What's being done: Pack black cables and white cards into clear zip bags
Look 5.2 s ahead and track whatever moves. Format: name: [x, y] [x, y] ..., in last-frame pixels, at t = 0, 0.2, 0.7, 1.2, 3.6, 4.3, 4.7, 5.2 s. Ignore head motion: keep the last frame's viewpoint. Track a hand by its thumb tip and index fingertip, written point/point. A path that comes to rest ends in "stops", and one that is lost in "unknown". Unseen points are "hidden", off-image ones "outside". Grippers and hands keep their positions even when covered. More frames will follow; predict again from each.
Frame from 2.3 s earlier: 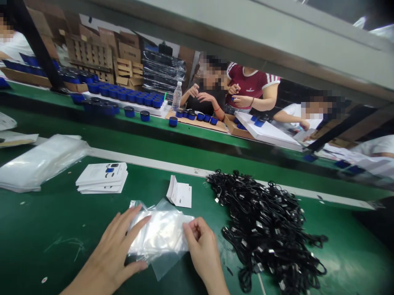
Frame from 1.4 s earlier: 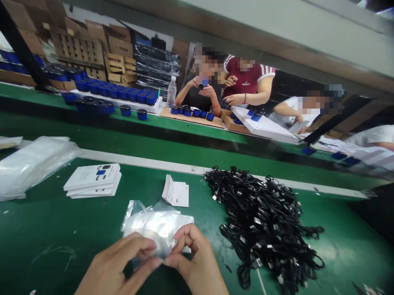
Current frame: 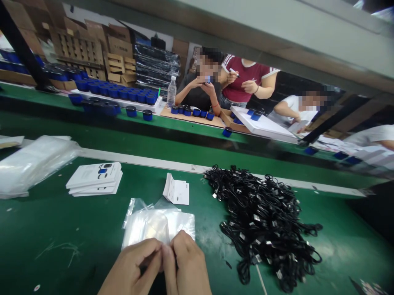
clear zip bag: [151, 229] [145, 229] [139, 224] [142, 222] [151, 228] [150, 229] [154, 225] [166, 257]
folded white card: [179, 192] [179, 192] [176, 190] [180, 192] [151, 228] [151, 227] [152, 227] [156, 239]
coiled black cable: hidden hidden hidden hidden hidden [176, 237] [176, 234] [171, 258]
left hand: [166, 248]/[157, 273] [156, 249]/[147, 273] [134, 239]/[124, 261] [137, 237]/[128, 261] [162, 243]/[162, 244] [163, 235]/[167, 236] [165, 239]/[164, 247] [167, 243]/[171, 239]
right hand: [169, 247]/[167, 259] [167, 249]/[162, 265] [170, 198]/[175, 193] [172, 181]/[172, 182] [201, 235]/[197, 221] [190, 236]/[189, 233] [190, 244]/[184, 242] [167, 270]/[160, 243]

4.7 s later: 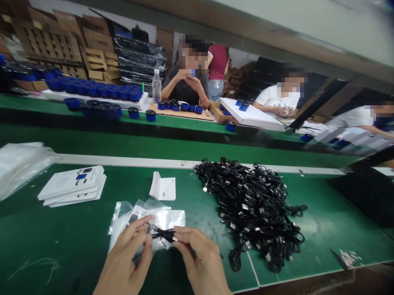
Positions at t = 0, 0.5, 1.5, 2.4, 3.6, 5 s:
clear zip bag: [140, 228] [152, 260] [157, 275] [163, 263] [149, 276] hidden
folded white card: [139, 229] [143, 242] [153, 281] [160, 267] [145, 282] hidden
coiled black cable: [163, 234] [157, 260] [159, 279] [167, 265] [152, 279] hidden
left hand: [152, 241]/[152, 248] [152, 246]/[159, 239] [159, 246]/[158, 250] [153, 238]/[153, 249] [149, 241]/[148, 258] unknown
right hand: [177, 242]/[170, 242] [153, 273]/[145, 246] [179, 246]/[174, 243] [178, 236]/[181, 252] [163, 246]/[159, 252] [144, 218]/[138, 207]

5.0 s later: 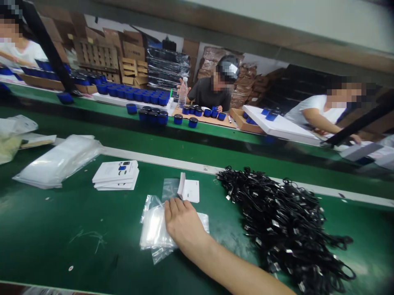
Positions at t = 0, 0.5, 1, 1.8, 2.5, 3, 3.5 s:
clear zip bag: [171, 192] [145, 229] [163, 223] [168, 225] [165, 227] [149, 227] [150, 199]
folded white card: [191, 191] [191, 191] [191, 191] [191, 191] [191, 191] [189, 191] [184, 230]
right hand: [171, 214]/[166, 202] [168, 226]/[172, 216] [169, 252]/[178, 239] [183, 241]/[182, 245] [185, 237]/[183, 256] [183, 175]/[183, 180] [190, 216]/[190, 231]

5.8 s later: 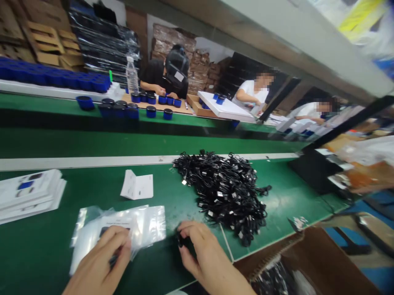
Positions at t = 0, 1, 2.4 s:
clear zip bag: hidden [117, 252] [122, 280]
folded white card: hidden [119, 254] [125, 283]
coiled black cable: [183, 242] [135, 251] [119, 282]
right hand: [184, 246]/[179, 244] [144, 250]/[136, 268] [145, 242]/[149, 257]

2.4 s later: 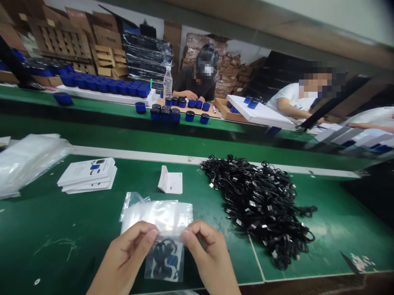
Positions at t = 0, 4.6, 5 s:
clear zip bag: hidden [122, 192] [142, 233]
left hand: [157, 228]/[157, 239] [117, 184]/[118, 189] [140, 210]/[140, 204]
right hand: [183, 230]/[186, 246] [161, 229]/[160, 239] [152, 214]/[152, 221]

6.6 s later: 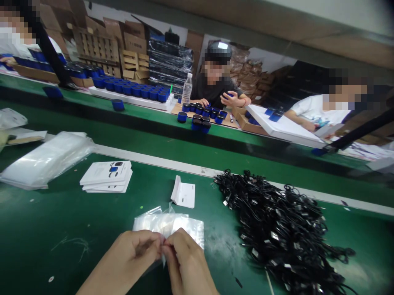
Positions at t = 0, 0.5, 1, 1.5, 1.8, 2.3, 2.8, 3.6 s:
clear zip bag: [163, 231] [162, 234] [163, 235] [158, 236] [148, 233] [151, 219] [145, 200] [148, 207]
folded white card: [186, 194] [186, 194] [186, 194] [186, 194] [183, 195] [185, 194] [153, 254] [161, 241]
left hand: [166, 240]/[162, 262] [163, 242]/[161, 261] [157, 250]/[154, 267] [146, 249]/[141, 264] [145, 238]/[135, 257] [140, 230]/[133, 251] [142, 214]/[142, 223] [154, 229]/[149, 244]
right hand: [169, 248]/[164, 256] [170, 256]/[164, 245] [183, 248]/[176, 259] [176, 241]/[174, 248] [175, 190]/[182, 189] [184, 193]/[185, 202] [173, 253]/[170, 264] [181, 245]/[170, 248]

